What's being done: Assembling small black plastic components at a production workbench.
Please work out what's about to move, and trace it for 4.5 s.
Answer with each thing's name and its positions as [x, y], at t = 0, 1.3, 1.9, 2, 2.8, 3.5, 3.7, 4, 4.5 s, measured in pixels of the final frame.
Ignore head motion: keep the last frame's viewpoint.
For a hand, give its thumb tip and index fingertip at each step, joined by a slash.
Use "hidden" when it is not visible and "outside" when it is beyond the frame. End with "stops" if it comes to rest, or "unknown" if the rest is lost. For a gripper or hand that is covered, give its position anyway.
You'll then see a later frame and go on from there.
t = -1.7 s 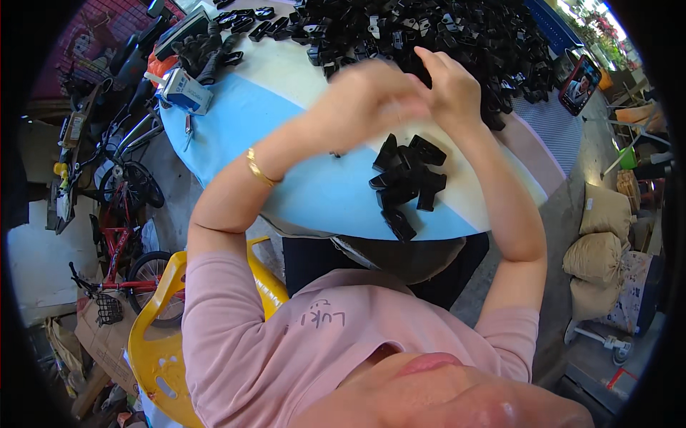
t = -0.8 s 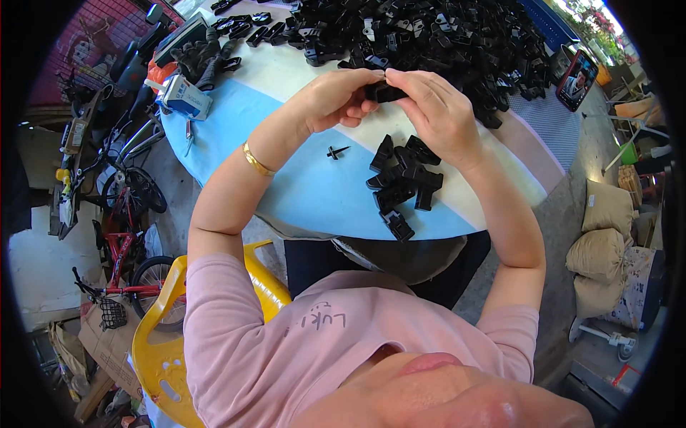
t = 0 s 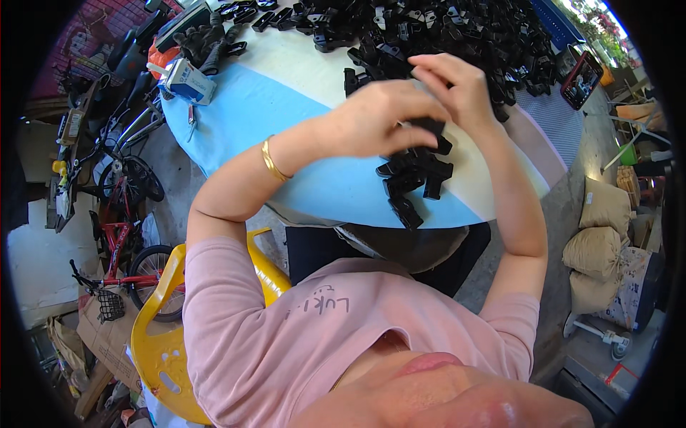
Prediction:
black plastic clip: [424, 125] [418, 150] [418, 150] [418, 150] [418, 150] hidden hidden hidden hidden
black plastic clip: hidden [405, 50] [393, 67] [392, 69] [413, 106] [427, 151] stops
black plastic clip: hidden hidden hidden hidden hidden [393, 83] [390, 69] [388, 62] [404, 52]
left hand: [429, 144]/[440, 118] [357, 30]/[351, 9] [384, 45]/[397, 65] [387, 48]/[398, 68] [420, 120]/[433, 102] [329, 34]/[317, 20] [365, 37]/[352, 25] [391, 55]/[391, 36] [391, 50]/[400, 32]
right hand: [422, 72]/[416, 56] [404, 66]/[400, 43] [408, 75]/[402, 52] [407, 75]/[401, 54] [441, 58]/[410, 56] [396, 99]/[399, 80] [399, 82]/[394, 56] [402, 77]/[400, 53] [411, 70]/[416, 45]

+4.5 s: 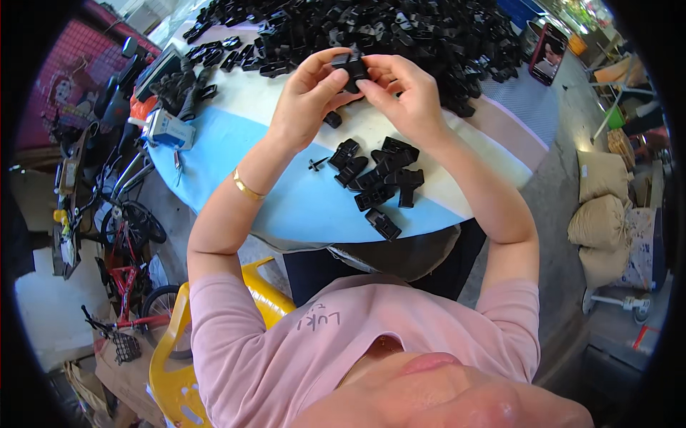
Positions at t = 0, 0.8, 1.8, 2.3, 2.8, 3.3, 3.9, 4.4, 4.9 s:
black plastic clip: [353, 71] [402, 160] [401, 182] [401, 182] [401, 182] [401, 182] [401, 182] [401, 182] hidden
black plastic clip: hidden [346, 83] [356, 78] [345, 77] [347, 82] [350, 80] [355, 85] [354, 77] [388, 158]
left hand: [341, 72]/[347, 52] [398, 179]/[416, 139] [344, 104]/[337, 85] [352, 93]/[337, 81] [347, 103]/[339, 84] [351, 97]/[349, 77] [344, 82]/[350, 69] [349, 88]/[350, 58] [386, 176]/[404, 150]
right hand: [363, 86]/[363, 61] [367, 87]/[361, 75] [359, 88]/[358, 69] [360, 84]/[355, 58] [361, 93]/[357, 58] [365, 93]/[360, 70] [360, 94]/[352, 65] [364, 93]/[359, 68] [364, 100]/[351, 86]

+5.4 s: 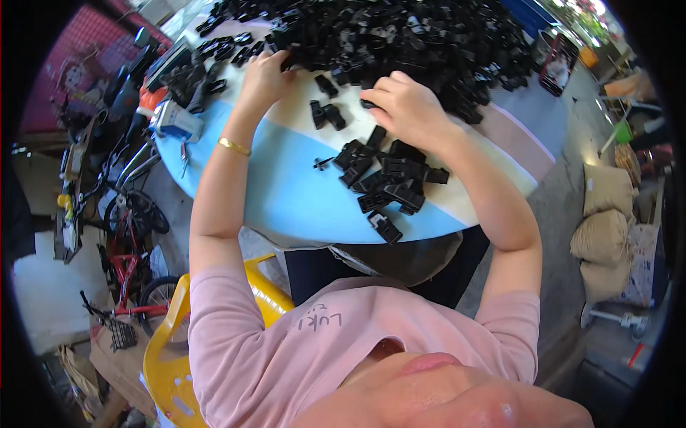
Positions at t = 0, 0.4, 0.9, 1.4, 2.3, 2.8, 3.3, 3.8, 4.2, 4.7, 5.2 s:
black plastic clip: [369, 102] [369, 70] [368, 66] [364, 72] [358, 81] [359, 88] [395, 162] [404, 172] [404, 172] [404, 172] hidden
black plastic clip: hidden hidden hidden hidden hidden hidden hidden hidden [362, 24] [364, 69] [358, 85]
left hand: [292, 71]/[284, 56] [338, 72]/[340, 54] [357, 82]/[354, 56] [340, 67]/[352, 55] [344, 82]/[349, 70] [365, 87]/[362, 73] [399, 186]/[415, 143] [374, 54]/[362, 39] [373, 33]/[358, 15] [364, 82]/[363, 60] [344, 59]/[370, 70]
right hand: [374, 111]/[367, 97] [372, 86]/[369, 64] [376, 81]/[379, 60] [376, 81]/[373, 64] [366, 94]/[370, 69] [365, 100]/[369, 76] [385, 84]/[394, 70] [384, 80]/[393, 79] [392, 68]/[403, 68] [386, 80]/[385, 63] [383, 85]/[374, 71]

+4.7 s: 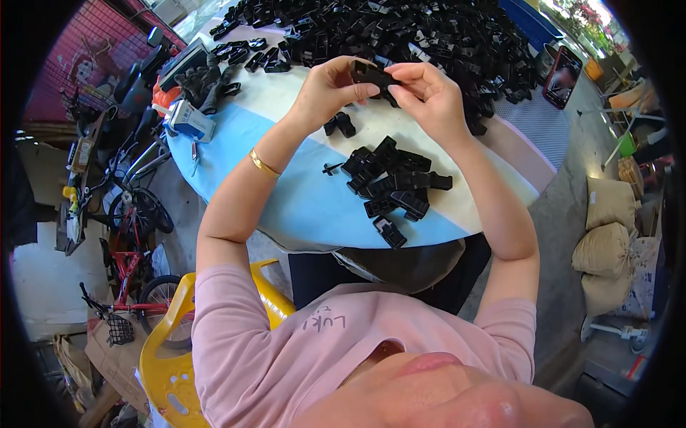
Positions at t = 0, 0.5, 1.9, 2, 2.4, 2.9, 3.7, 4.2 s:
black plastic clip: [374, 79] [368, 94] hidden hidden hidden hidden hidden hidden
left hand: [374, 91]/[373, 70] [355, 69]/[379, 80] [339, 45]/[317, 34] [330, 48]/[306, 38] [332, 55]/[338, 45] [353, 81]/[378, 83] [375, 103]/[384, 99] [377, 107]/[374, 95]
right hand: [394, 90]/[394, 74] [392, 95]/[384, 81] [395, 110]/[394, 97] [394, 112]/[390, 97] [388, 105]/[380, 86] [381, 108]/[373, 85] [377, 110]/[377, 71] [385, 100]/[391, 59]

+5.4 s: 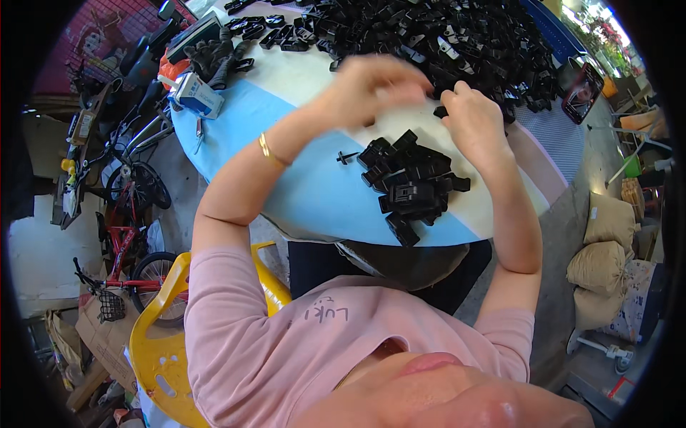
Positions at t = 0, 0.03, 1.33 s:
black plastic clip: [442, 111] [443, 112] [395, 80]
left hand: [408, 117]/[418, 99] [392, 75]/[394, 59] [403, 78]/[408, 63]
right hand: [446, 118]/[451, 108] [446, 118]/[450, 107] [420, 76]/[414, 70]

